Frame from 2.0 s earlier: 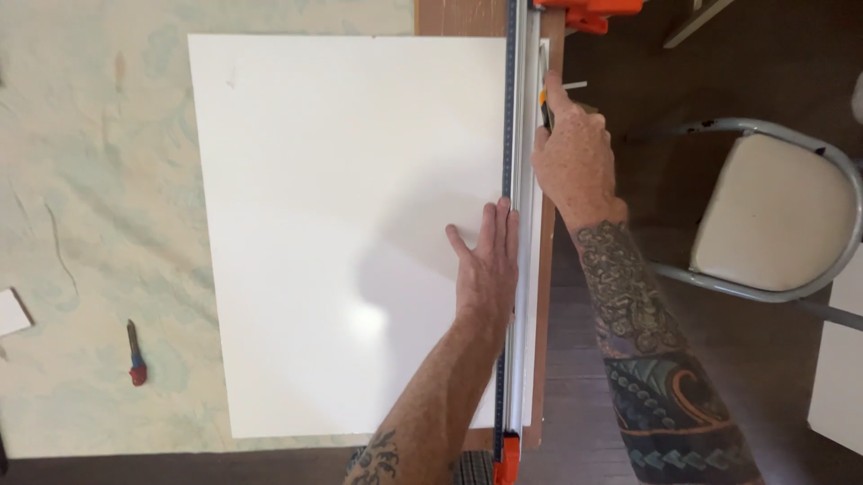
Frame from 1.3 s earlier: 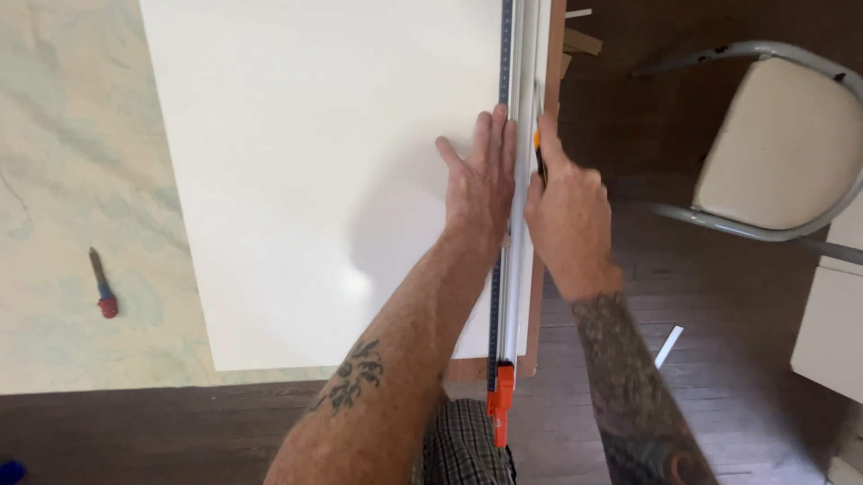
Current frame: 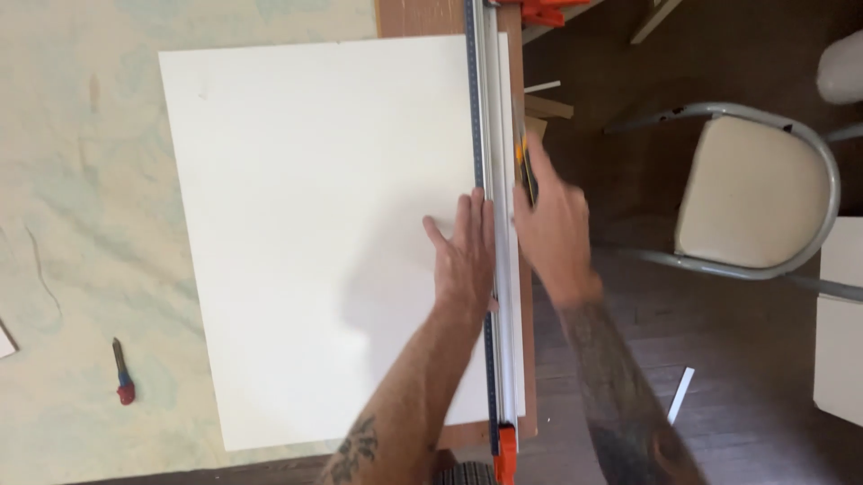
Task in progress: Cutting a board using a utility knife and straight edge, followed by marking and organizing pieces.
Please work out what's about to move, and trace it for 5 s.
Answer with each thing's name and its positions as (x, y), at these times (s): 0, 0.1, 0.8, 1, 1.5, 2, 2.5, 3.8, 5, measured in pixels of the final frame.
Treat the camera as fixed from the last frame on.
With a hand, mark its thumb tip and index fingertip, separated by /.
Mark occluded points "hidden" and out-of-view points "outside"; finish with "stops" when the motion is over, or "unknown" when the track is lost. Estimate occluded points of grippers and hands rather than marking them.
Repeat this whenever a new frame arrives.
yellow and black utility knife: (522, 159) (517, 121) (508, 82) (508, 78) (507, 131) (512, 247) (519, 425) (507, 76) (509, 245)
left hand: (488, 314)/(492, 206) (488, 314)/(491, 207) (480, 304)/(491, 213) (484, 300)/(491, 207) (482, 290)/(490, 203) (488, 310)/(490, 204) stops
right hand: (518, 192)/(527, 136) (515, 151)/(519, 93) (509, 104)/(513, 53) (507, 102)/(508, 44) (513, 155)/(512, 99) (510, 276)/(512, 220) (515, 447)/(522, 395) (508, 100)/(511, 44) (510, 276)/(515, 222)

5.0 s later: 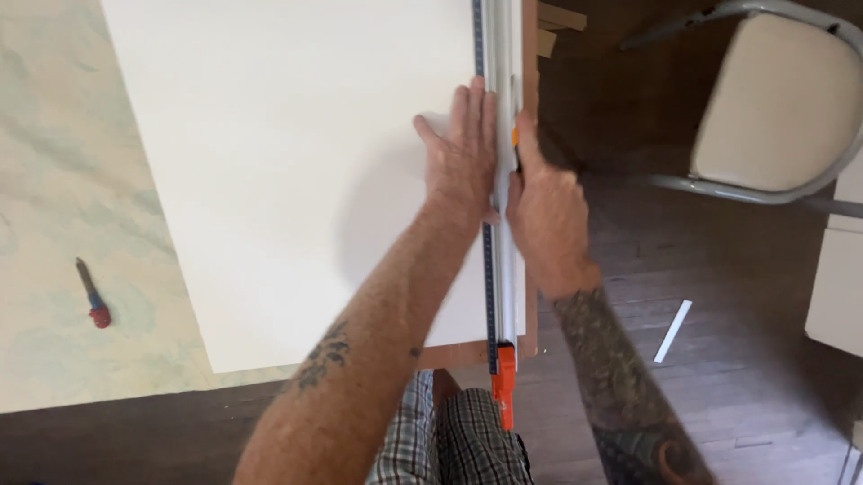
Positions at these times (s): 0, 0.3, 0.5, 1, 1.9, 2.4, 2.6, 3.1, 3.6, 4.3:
yellow and black utility knife: (516, 144) (518, 247) (516, 307) (521, 414) outside outside outside (518, 107) (519, 281) (534, 417)
right hand: (517, 181)/(525, 114) (511, 270)/(525, 217) (510, 330)/(522, 280) (514, 437)/(524, 388) outside outside outside (515, 144)/(524, 74) (515, 313)/(524, 259) (529, 444)/(544, 397)

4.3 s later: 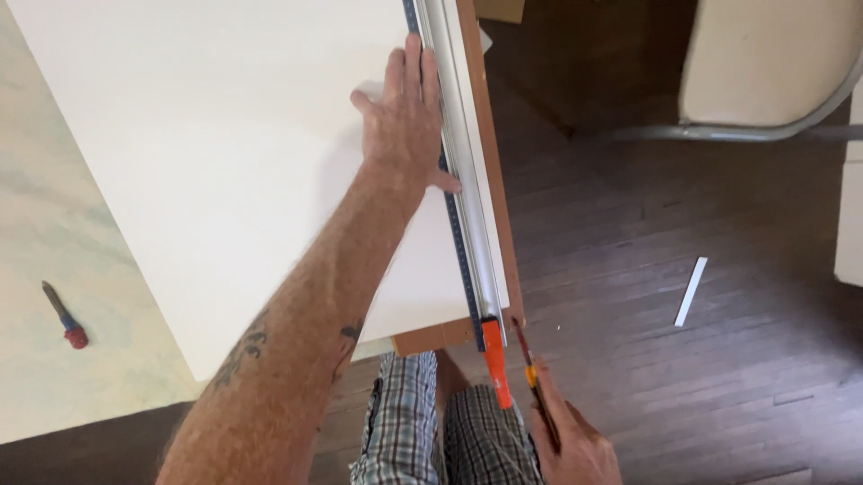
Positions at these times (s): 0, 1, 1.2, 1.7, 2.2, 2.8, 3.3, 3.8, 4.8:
yellow and black utility knife: (534, 383) outside outside outside (481, 141) (512, 345) (544, 284) outside outside
right hand: (532, 412)/(543, 361) outside outside outside (487, 178)/(485, 112) (515, 375)/(517, 320) (541, 317)/(549, 251) outside outside

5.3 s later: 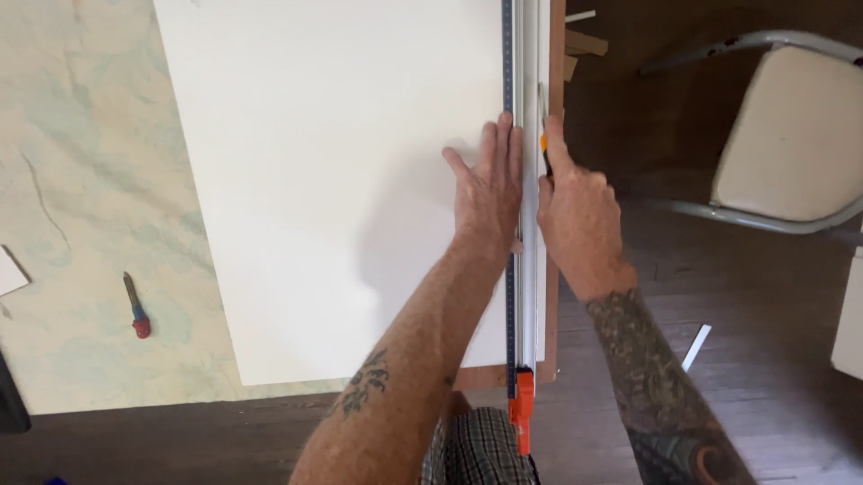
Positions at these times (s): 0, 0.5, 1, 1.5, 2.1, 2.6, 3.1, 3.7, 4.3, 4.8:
yellow and black utility knife: (545, 150) (542, 298) (533, 406) (589, 347) outside outside (550, 43) (538, 261) (534, 391) (572, 230)
right hand: (543, 185)/(550, 119) (536, 328)/(550, 275) (542, 451)/(542, 391) (582, 378)/(599, 323) (546, 8)/outside (547, 17)/outside (551, 82)/(554, 14) (538, 296)/(542, 241) (537, 446)/(541, 394) (562, 266)/(581, 207)

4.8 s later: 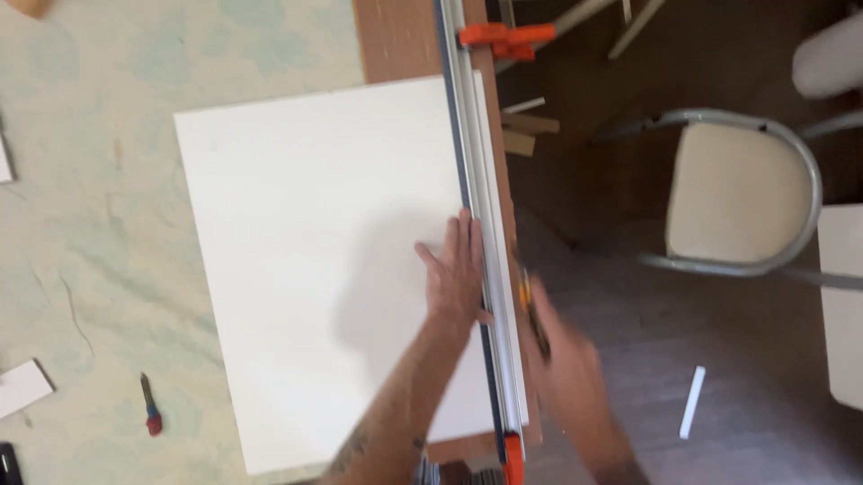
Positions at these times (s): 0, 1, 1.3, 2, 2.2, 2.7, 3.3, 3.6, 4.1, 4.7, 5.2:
yellow and black utility knife: (527, 302) (486, 114) (485, 129) (498, 268) (503, 318) (522, 456) (513, 211) (482, 103) (477, 108) (481, 120) (488, 186)
right hand: (523, 333)/(532, 282) (485, 130)/(484, 84) (487, 154)/(482, 108) (503, 293)/(499, 242) (507, 349)/(502, 301) outside/(527, 443) (506, 228)/(517, 181) (483, 132)/(484, 75) (479, 130)/(479, 77) (486, 142)/(479, 94) (492, 212)/(486, 161)

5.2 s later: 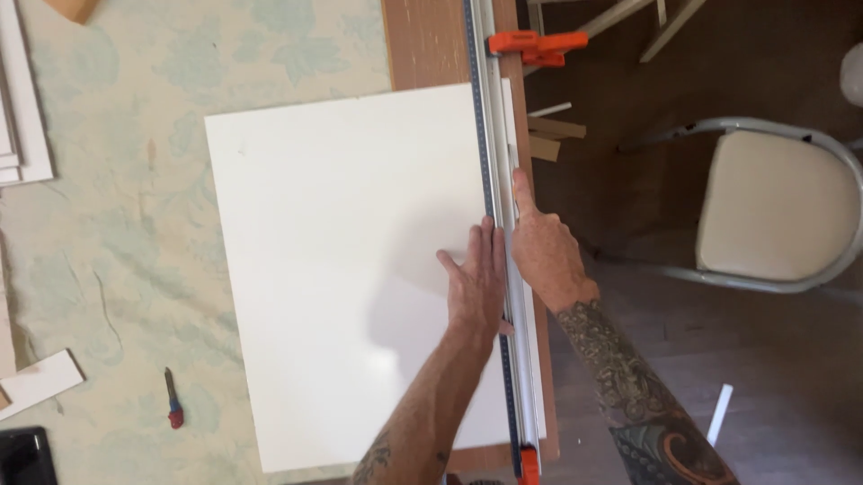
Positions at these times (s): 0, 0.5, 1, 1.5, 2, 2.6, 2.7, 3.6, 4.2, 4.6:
yellow and black utility knife: (516, 197) (528, 314) (546, 471) (577, 437) (515, 110) (510, 115) (511, 120) (519, 238) (540, 407) outside
right hand: (520, 223)/(515, 171) (527, 343)/(525, 289) outside/(549, 452) (570, 467)/(584, 402) (516, 138)/(518, 81) (510, 138)/(504, 88) (511, 141)/(507, 92) (521, 267)/(517, 210) (538, 436)/(540, 386) outside/(562, 481)

